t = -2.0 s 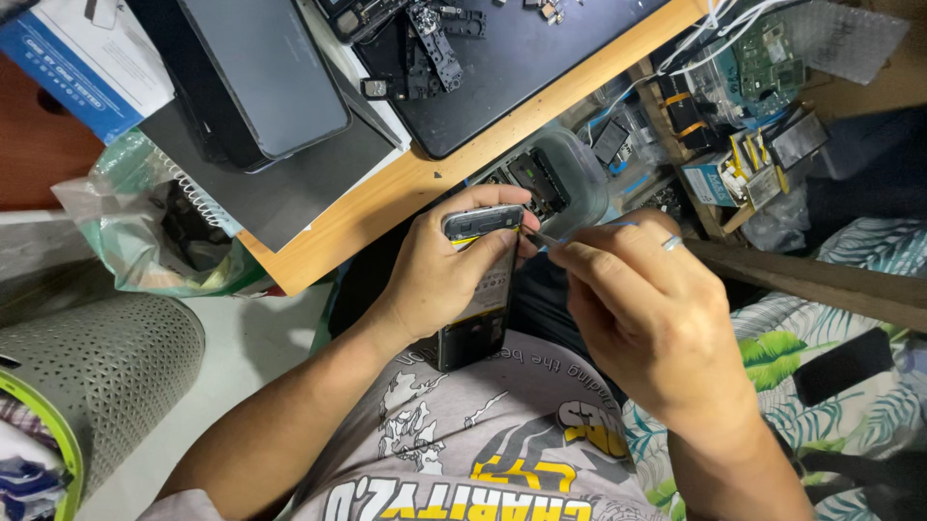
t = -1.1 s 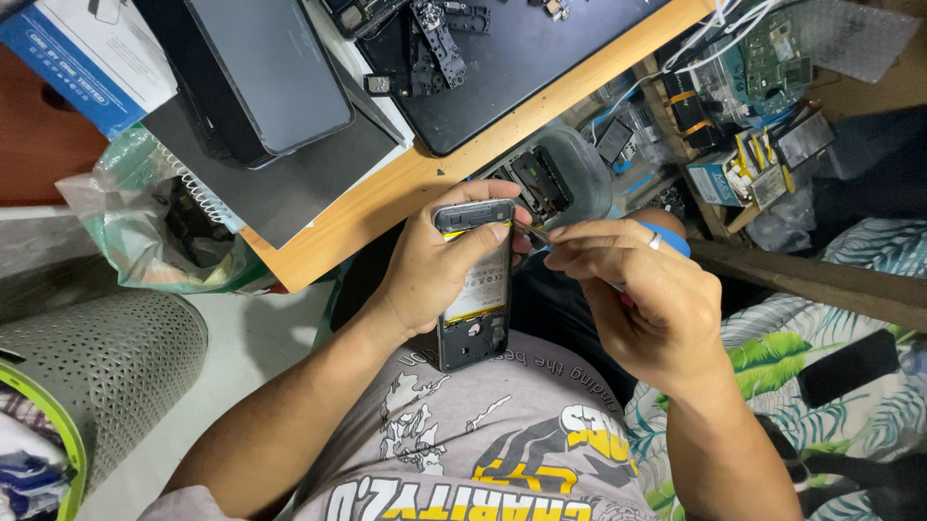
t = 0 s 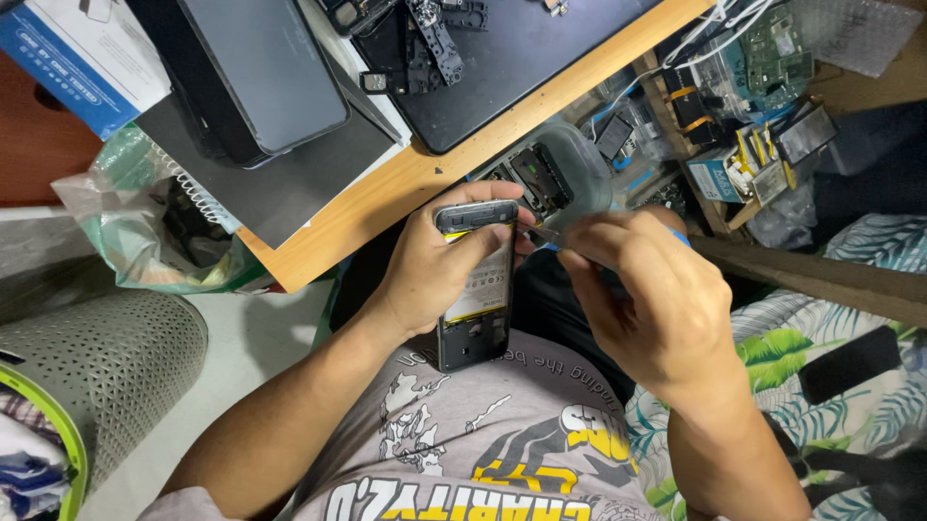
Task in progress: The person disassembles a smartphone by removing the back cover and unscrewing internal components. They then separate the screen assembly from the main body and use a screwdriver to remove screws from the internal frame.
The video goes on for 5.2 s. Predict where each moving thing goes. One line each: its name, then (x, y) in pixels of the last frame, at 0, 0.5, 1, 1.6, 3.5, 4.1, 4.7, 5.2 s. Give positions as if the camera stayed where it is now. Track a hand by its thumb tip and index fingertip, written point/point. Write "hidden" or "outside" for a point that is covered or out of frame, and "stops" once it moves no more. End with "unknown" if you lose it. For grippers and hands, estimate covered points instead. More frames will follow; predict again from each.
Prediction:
small screwdriver with red cap: (566, 245) (565, 244) (594, 220) (566, 243) hidden outside stops
flat perforated metal pry tool: hidden hidden hidden hidden hidden outside outside (645, 40)
right hand: (566, 251)/(582, 236) (569, 249)/(586, 242) (605, 232)/(615, 231) (518, 239)/(527, 222) outside outside (654, 7)/(663, 12) (663, 99)/(668, 106)

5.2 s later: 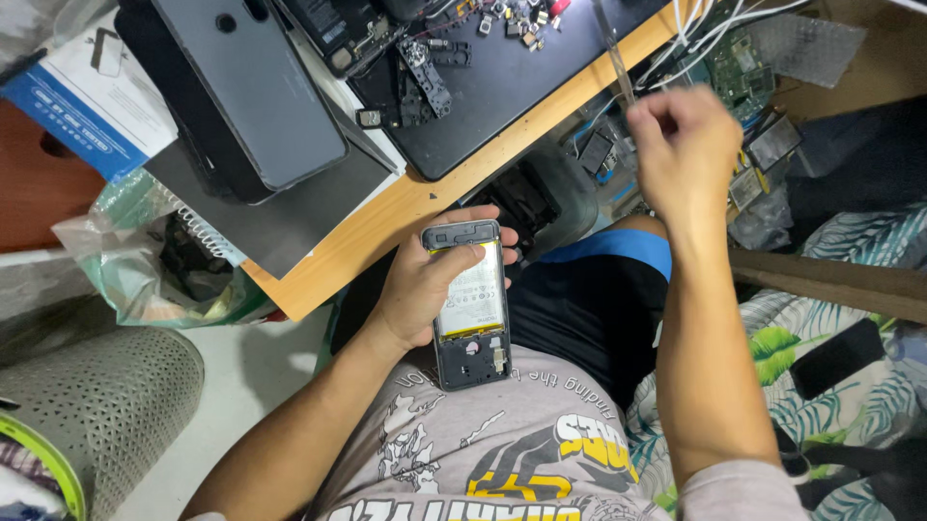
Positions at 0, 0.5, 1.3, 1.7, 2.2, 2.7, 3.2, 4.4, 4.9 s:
flat perforated metal pry tool: (617, 61) (635, 258) (613, 273) (592, 303) (578, 310) (602, 293) (582, 288) (591, 233) (607, 249)
left hand: (481, 249)/(496, 212) (491, 252)/(508, 214) (493, 256)/(511, 217) (493, 256)/(511, 216) (491, 254)/(509, 215) (492, 256)/(510, 216) stops
right hand: (638, 114)/(643, 121) (576, 249)/(573, 244) (548, 256)/(554, 248) (539, 258)/(549, 251) (534, 257)/(546, 254) (544, 252)/(551, 251) (542, 258)/(549, 251) (555, 234)/(549, 235) (553, 244)/(555, 238)

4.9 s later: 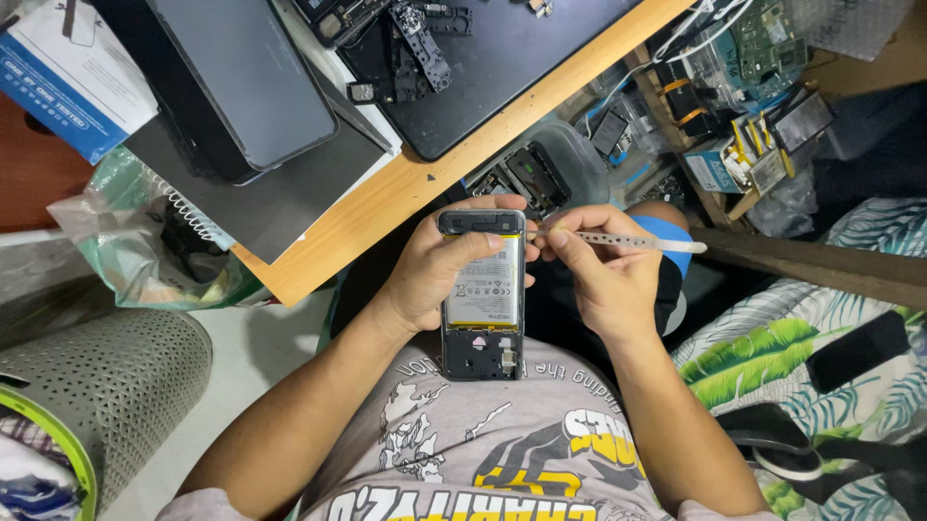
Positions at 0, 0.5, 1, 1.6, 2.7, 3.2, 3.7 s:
opened smartphone with exposed battery: (484, 295) (487, 297) (490, 301) (481, 302) (485, 290) (491, 278) (486, 229)
flat perforated metal pry tool: (617, 240) (677, 222) (570, 257) (532, 245) (656, 82) hidden hidden
left hand: (497, 235)/(522, 205) (509, 246)/(533, 212) (520, 259)/(536, 216) (502, 250)/(522, 212) (492, 270)/(519, 209) (455, 223)/(529, 225) (437, 182)/(510, 170)
right hand: (560, 234)/(563, 228) (610, 226)/(585, 229) (545, 251)/(555, 238) (534, 239)/(549, 228) (606, 105)/(564, 114) (625, 8)/outside unknown

